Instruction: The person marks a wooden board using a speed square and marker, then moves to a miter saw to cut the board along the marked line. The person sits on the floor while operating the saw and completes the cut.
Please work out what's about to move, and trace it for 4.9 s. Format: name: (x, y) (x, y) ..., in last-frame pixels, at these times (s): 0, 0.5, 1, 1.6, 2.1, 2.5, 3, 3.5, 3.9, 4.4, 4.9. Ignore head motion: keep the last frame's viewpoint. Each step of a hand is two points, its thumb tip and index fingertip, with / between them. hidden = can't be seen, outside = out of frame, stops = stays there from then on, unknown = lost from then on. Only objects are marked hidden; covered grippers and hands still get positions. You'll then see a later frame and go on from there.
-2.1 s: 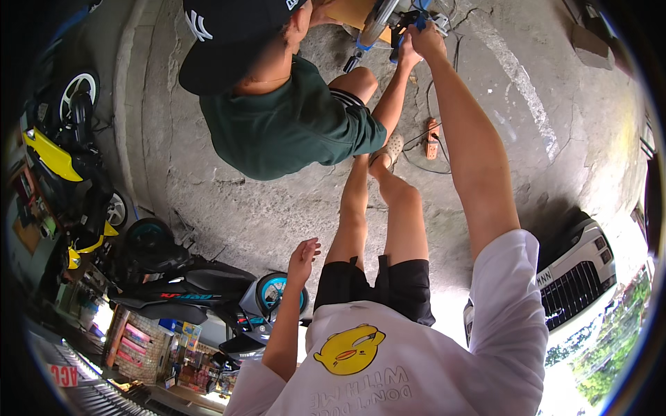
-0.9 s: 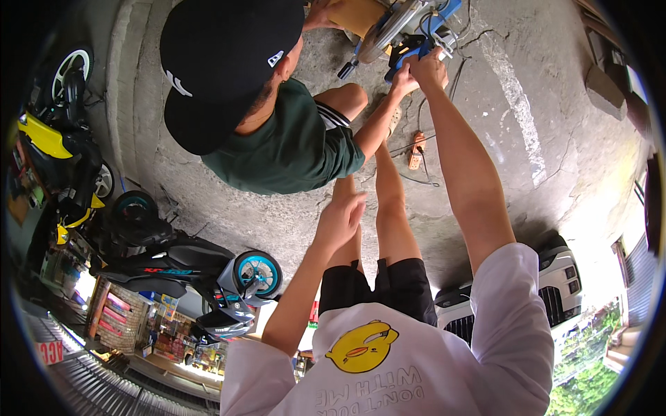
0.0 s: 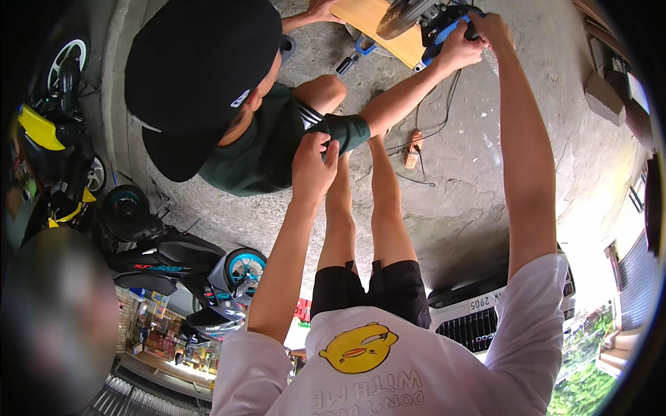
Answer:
blue and silver miter saw: (418, 15) (422, 16) (427, 6) (444, 8) (449, 15) (428, 33) (412, 38) stops
left hand: (337, 142)/(329, 138) (311, 170)/(299, 170) (342, 167)/(334, 160) (304, 70)/(297, 70) (345, 41)/(359, 25) (364, 32)/(384, 20) (362, 30)/(381, 20) (366, 18)/(367, 2) (356, 14)/(356, 16) stops
right hand: (471, 16)/(486, 23) (486, 0)/(497, 10) (485, 1)/(498, 13) (491, 9)/(507, 18) (508, 12)/(514, 13) (464, 47)/(486, 52) (430, 57)/(451, 63) stops

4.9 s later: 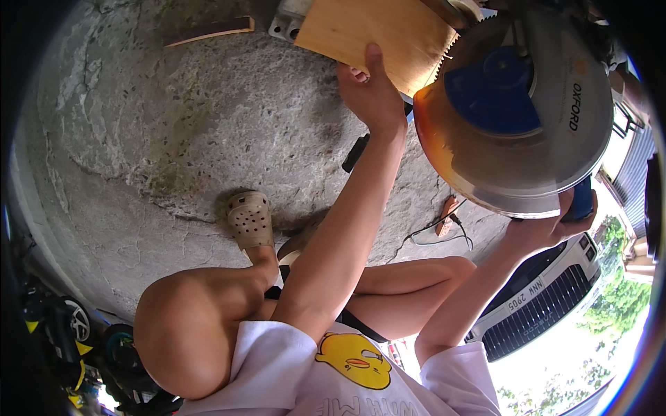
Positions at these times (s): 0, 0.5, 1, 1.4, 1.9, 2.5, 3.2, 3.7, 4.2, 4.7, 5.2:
wooden board: (382, 35) (382, 35) (382, 35) (395, 34) (384, 31) (396, 33) (390, 33) stops
blue and silver miter saw: (516, 112) (516, 111) (515, 115) (518, 110) (539, 89) (526, 103) (521, 104) (517, 103) stops
left hand: (373, 45)/(367, 48) (376, 47)/(365, 49) (382, 46)/(366, 47) (387, 77)/(406, 32) (380, 50)/(409, 27) (381, 54)/(408, 33) (388, 52)/(407, 32) stops
right hand: (573, 185)/(592, 195) (572, 186)/(591, 195) (571, 185)/(589, 193) (569, 188)/(589, 192) (631, 188)/(619, 158) (611, 214)/(600, 175) (601, 222)/(592, 181) (595, 222)/(587, 182) (591, 223)/(585, 182) stops

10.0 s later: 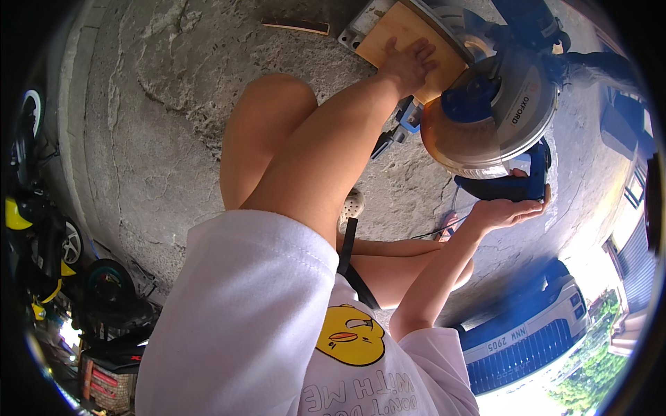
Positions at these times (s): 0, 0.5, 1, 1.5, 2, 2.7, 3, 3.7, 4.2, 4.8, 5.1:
blue and silver miter saw: (490, 112) (488, 111) (489, 112) (489, 112) (491, 113) (524, 106) (522, 107) (508, 109) (498, 112) stops
right hand: (545, 207)/(545, 184) (545, 207)/(545, 182) (544, 208)/(545, 183) (544, 206)/(545, 184) (546, 207)/(545, 182) (602, 183)/(592, 159) (599, 186)/(590, 161) (585, 197)/(577, 168) (566, 204)/(562, 177) (560, 205)/(557, 178) (558, 206)/(555, 179)

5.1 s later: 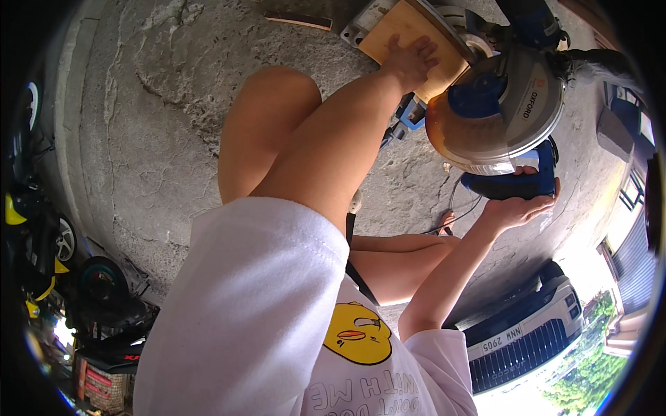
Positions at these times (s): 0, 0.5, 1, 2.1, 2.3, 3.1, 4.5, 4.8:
wooden board: (420, 54) (420, 54) (420, 54) (417, 53) (417, 53) hidden (418, 57) (437, 75)
blue and silver miter saw: (495, 109) (495, 109) (493, 110) (490, 109) (490, 109) (491, 110) (510, 115) (568, 138)
right hand: (558, 203)/(555, 177) (555, 202)/(552, 177) (549, 203)/(548, 178) (544, 202)/(543, 178) (544, 202)/(543, 178) (543, 203)/(543, 178) (568, 184)/(569, 172) (624, 116)/(616, 106)

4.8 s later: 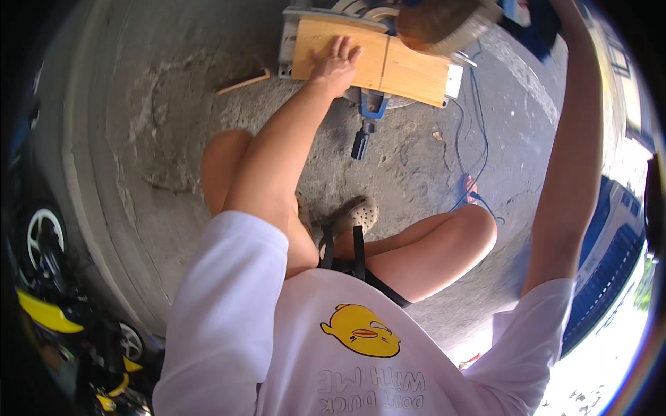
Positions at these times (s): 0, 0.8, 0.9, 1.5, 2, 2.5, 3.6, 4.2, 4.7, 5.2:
wooden board: (373, 62) (376, 87) (386, 111) (492, 145) (423, 142) (416, 132) (410, 141) (379, 171) (384, 164) (382, 165)
blue and silver miter saw: (458, 23) (459, 49) stops
left hand: (337, 76)/(355, 47) (329, 91)/(354, 73) (330, 119)/(359, 102) (387, 169)/(384, 152) (388, 174)/(405, 160) (376, 138)/(394, 122) (379, 144)/(391, 126) (354, 125)/(365, 121) (358, 134)/(367, 135) (358, 153)/(361, 154)
right hand: outside (447, 124)/(440, 122) (462, 159)/(457, 155) (473, 211)/(480, 177) (464, 174)/(470, 165) (452, 160)/(461, 153) (444, 164)/(453, 151) (484, 157)/(487, 141) (500, 154)/(482, 145) (502, 147)/(481, 148)

